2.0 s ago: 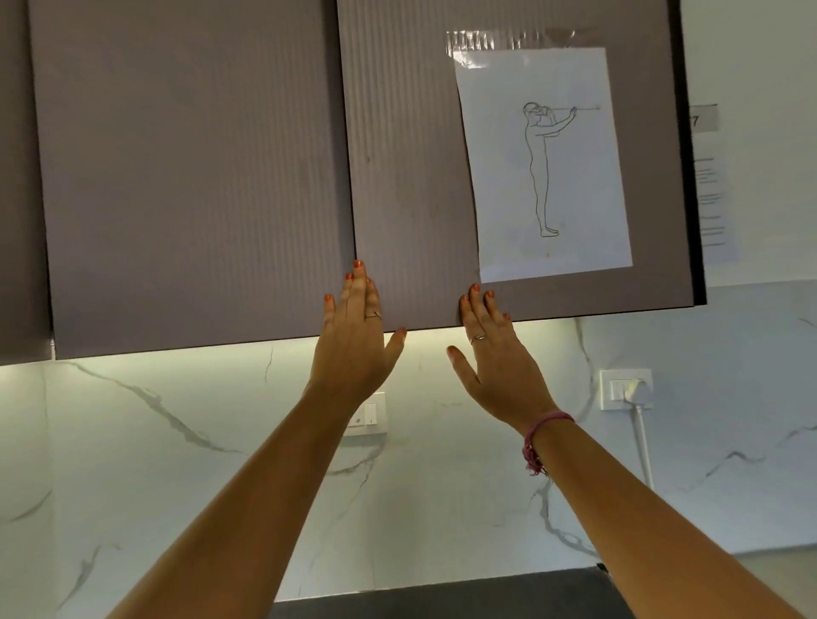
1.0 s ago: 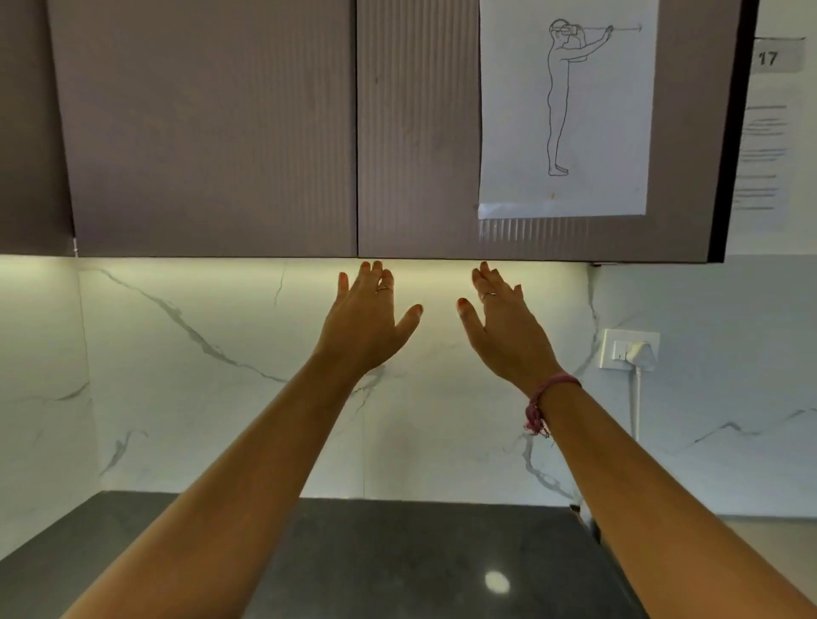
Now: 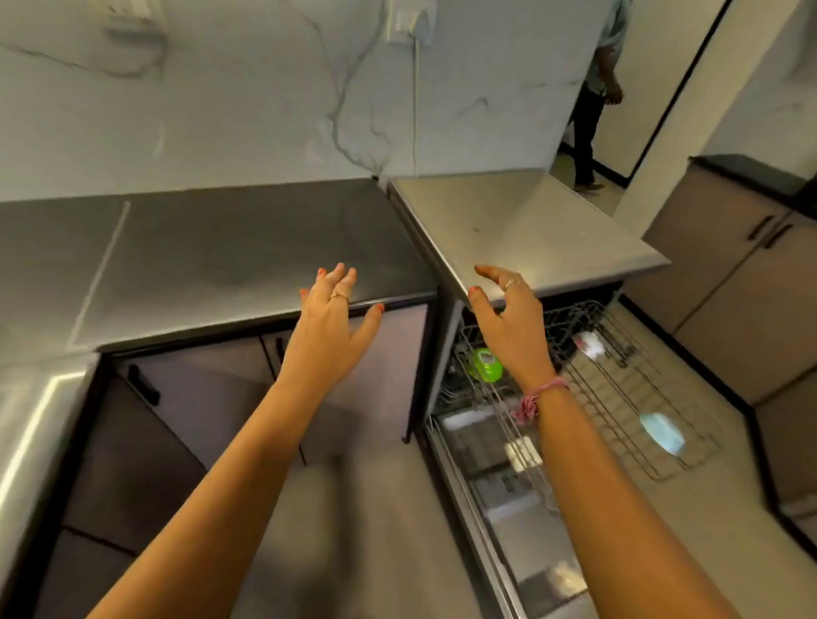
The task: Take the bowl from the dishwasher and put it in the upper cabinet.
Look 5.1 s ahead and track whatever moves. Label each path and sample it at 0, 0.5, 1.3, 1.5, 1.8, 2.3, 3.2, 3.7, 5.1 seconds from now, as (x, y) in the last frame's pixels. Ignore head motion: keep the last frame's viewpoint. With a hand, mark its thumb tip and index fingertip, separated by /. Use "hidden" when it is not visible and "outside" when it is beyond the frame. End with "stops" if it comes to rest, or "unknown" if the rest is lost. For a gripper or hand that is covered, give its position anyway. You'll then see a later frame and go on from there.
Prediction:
round green bowl: (485, 365) (485, 365) (485, 365) (485, 365) (485, 365) (485, 365) (488, 359) (521, 347) (629, 432)
white floral bowl: (588, 343) (588, 343) (588, 343) (588, 343) (588, 343) (588, 343) (583, 338) (598, 344) (628, 424)
left hand: (377, 306)/(349, 267) (605, 450)/(560, 407) (628, 427)/(590, 403) (615, 418)/(578, 396) (597, 412)/(562, 395) (537, 365)/(517, 360) (497, 375)/(487, 342) (544, 360)/(510, 333) (612, 420)/(618, 417)
right hand: (474, 289)/(474, 271) (700, 458)/(688, 436) (703, 459)/(691, 445) (686, 439)/(675, 427) (652, 409)/(642, 399) (621, 355)/(614, 351) (580, 350)/(577, 331) (595, 358)/(594, 340) (641, 405)/(623, 391)

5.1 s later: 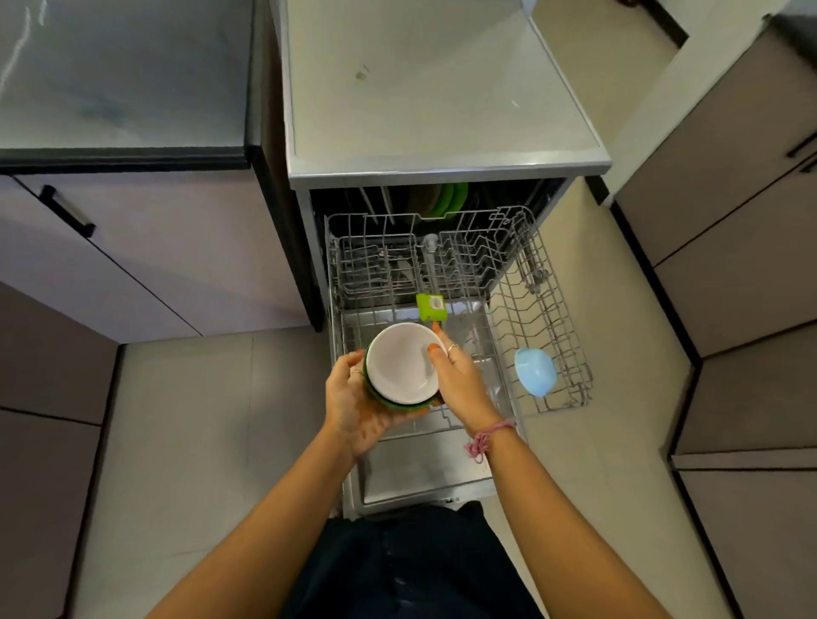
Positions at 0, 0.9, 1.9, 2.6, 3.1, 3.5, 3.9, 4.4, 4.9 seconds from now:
round green bowl: (401, 373) (462, 362) (446, 336) (403, 369) (386, 380) (363, 397) (356, 400) (378, 388) (324, 433)
white floral bowl: (406, 362) (456, 362) (442, 336) (399, 372) (383, 384) (361, 400) (353, 402) (362, 373) (299, 410)
light blue bowl: (535, 371) (534, 364) (465, 359) (418, 409) (402, 427) (381, 445) (366, 445) (389, 420) (334, 460)
small square green dish: (431, 306) (431, 306) (431, 306) (426, 302) (355, 369) (366, 371) (422, 308) (414, 346) (370, 400)
small square cream dish: (368, 364) (368, 364) (368, 364) (368, 364) (381, 349) (392, 335) (406, 318) (388, 355) (335, 412)
left hand: (373, 355)/(403, 352) (450, 373)/(443, 366) (432, 339)/(424, 329) (395, 386)/(381, 348) (372, 398)/(366, 357) (350, 418)/(342, 368) (340, 427)/(336, 376) (370, 406)/(371, 354) (321, 438)/(307, 405)
right hand: (431, 343)/(430, 323) (516, 366)/(531, 341) (464, 308)/(449, 317) (428, 305)/(418, 294) (357, 358)/(352, 346) (369, 378)/(358, 348) (400, 309)/(417, 291) (386, 394)/(393, 310) (341, 455)/(339, 379)

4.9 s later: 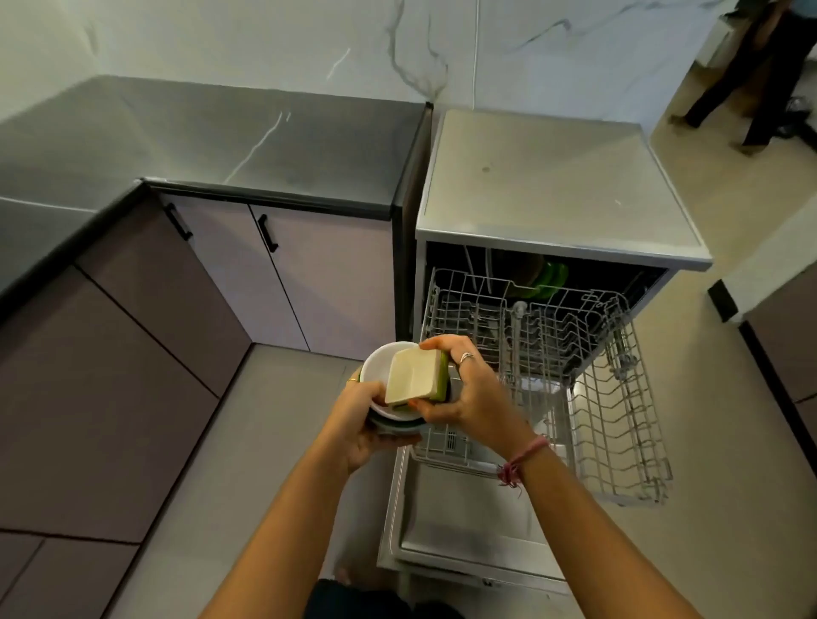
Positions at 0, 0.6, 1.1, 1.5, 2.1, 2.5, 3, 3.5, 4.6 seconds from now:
round green bowl: (398, 398) (177, 348) (138, 270) (135, 147) (102, 57) outside outside outside outside
white floral bowl: (387, 373) (171, 333) (131, 254) (130, 133) (93, 40) outside outside outside outside
light blue bowl: (398, 428) (174, 379) (137, 293) (138, 167) (109, 72) outside outside outside outside
small square green dish: (439, 376) (194, 329) (131, 242) (132, 113) (105, 19) outside outside outside outside
small square cream dish: (412, 375) (163, 331) (101, 244) (105, 112) (79, 19) outside outside outside outside
left hand: (396, 396)/(392, 375) (147, 320)/(174, 326) (103, 243)/(135, 257) (108, 122)/(140, 136) (82, 27)/(106, 45) outside outside outside outside
right hand: (409, 405)/(422, 349) (157, 359)/(175, 308) (89, 260)/(117, 223) (101, 123)/(120, 97) (75, 28)/(89, 1) outside outside outside outside

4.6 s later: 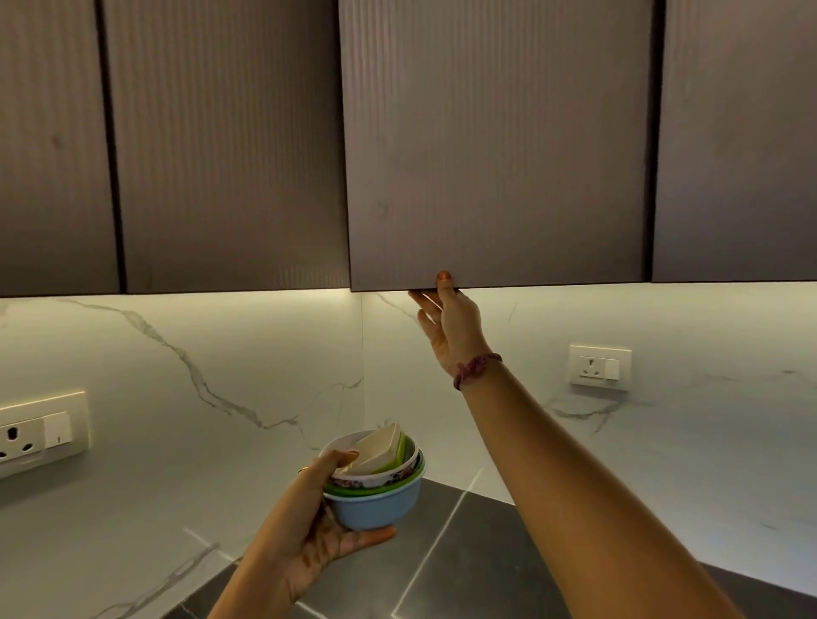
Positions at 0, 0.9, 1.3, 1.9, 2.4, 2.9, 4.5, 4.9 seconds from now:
round green bowl: (374, 486) outside outside outside outside outside (486, 355) (497, 349)
white floral bowl: (371, 470) (497, 617) outside outside outside outside (485, 343) (497, 338)
light blue bowl: (375, 505) outside outside outside outside outside (485, 368) (497, 362)
small square green dish: (400, 452) outside outside outside outside outside (488, 335) (500, 329)
small square cream dish: (374, 451) (503, 584) outside outside outside (446, 618) hidden hidden
brown ribbed cabinet door: (498, 134) outside outside (763, 22) (740, 112) stops
left hand: (362, 461)/(371, 463) (480, 600)/(489, 600) outside outside outside (410, 593)/outside (471, 329)/(476, 343) (483, 325)/(488, 337)
right hand: (441, 277)/(427, 279) (667, 272)/(612, 283) (779, 291)/(713, 281) outside outside (469, 579)/(454, 576) unknown

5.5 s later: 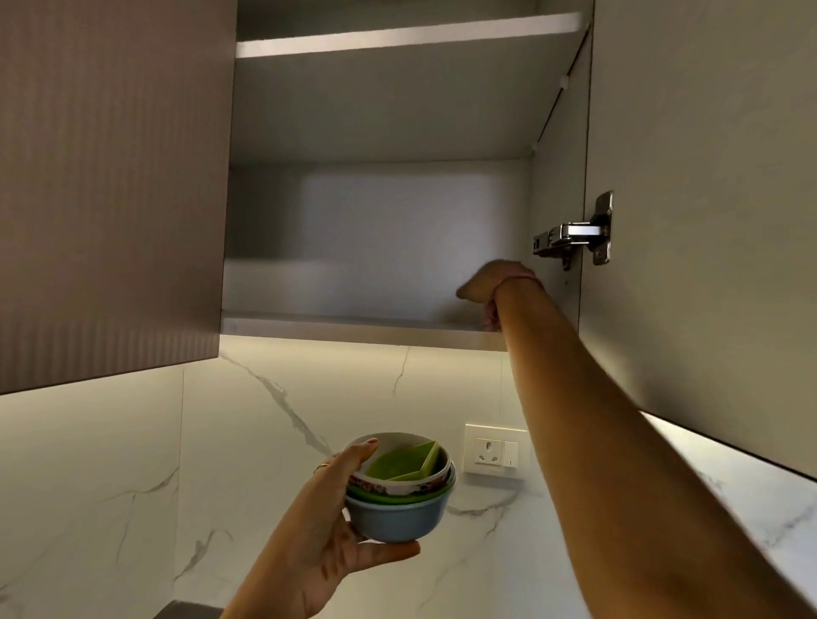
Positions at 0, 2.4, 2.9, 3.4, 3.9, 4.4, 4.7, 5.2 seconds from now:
round green bowl: (400, 495) (381, 556) (350, 576) (338, 544) (290, 546) (277, 537) (272, 551) (245, 526)
white floral bowl: (400, 475) (381, 517) (353, 541) (347, 303) (341, 295) (296, 302) (272, 302) (276, 301)
light blue bowl: (398, 518) (379, 592) (370, 615) (339, 608) (285, 613) (271, 597) (265, 613) (245, 590)
small square green dish: (405, 463) hidden (518, 320) stops
left hand: (381, 452)/(388, 457) (347, 512)/(351, 515) (301, 499)/(345, 546) (278, 507)/(329, 542) (241, 504)/(295, 551) (227, 495)/(274, 532) (222, 520)/(261, 553) (185, 484)/(242, 517)
right hand: (471, 304)/(481, 305) (459, 279)/(482, 312) (367, 583)/(376, 579) (381, 260)/(363, 250) (322, 281)/(350, 285) (279, 283)/(317, 308) (263, 284)/(302, 315) (246, 559)/(270, 559)

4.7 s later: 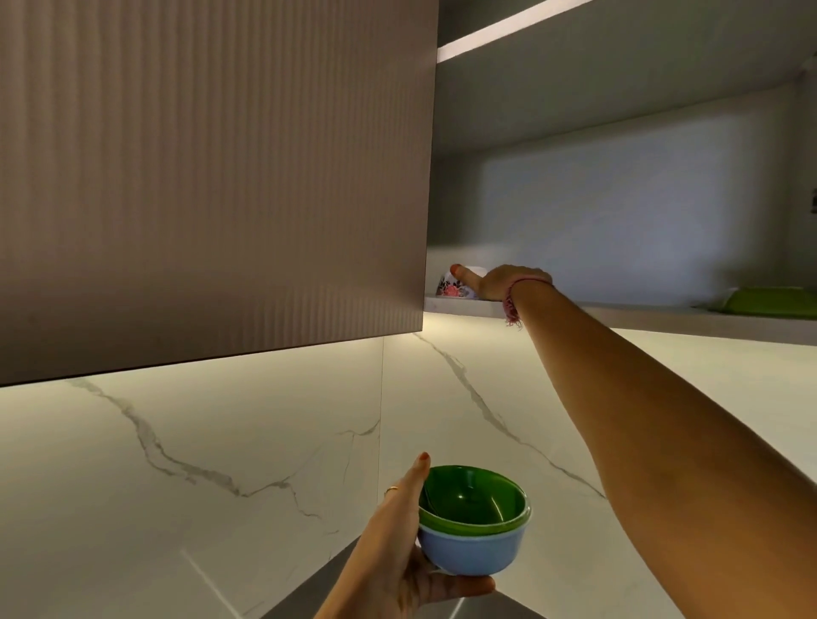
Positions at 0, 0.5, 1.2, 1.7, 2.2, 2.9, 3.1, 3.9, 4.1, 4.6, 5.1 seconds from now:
round green bowl: (472, 500) (457, 471) (468, 409) (574, 245) (550, 285) (533, 288) stops
light blue bowl: (471, 549) (462, 522) (502, 468) (491, 490) (474, 484) (472, 481) (470, 453) (597, 289) (618, 284) (656, 286) (663, 291)
left hand: (436, 463)/(464, 499) (417, 426)/(454, 463) (478, 426)/(490, 438) (497, 462)/(460, 449) (474, 456)/(447, 446) (471, 452)/(443, 444) (454, 415)/(460, 437) (577, 287)/(541, 279) (586, 284)/(586, 293) (640, 289)/(612, 292) (629, 310)/(623, 297)
right hand: (455, 266)/(486, 296) (466, 496)/(479, 504) (483, 379)/(481, 394) (598, 177)/(590, 204) (533, 265)/(556, 274) (525, 263)/(559, 279) (532, 276)/(524, 258) (607, 267)/(637, 244) (607, 314)/(653, 249) (610, 347)/(665, 297) (626, 366)/(659, 314)

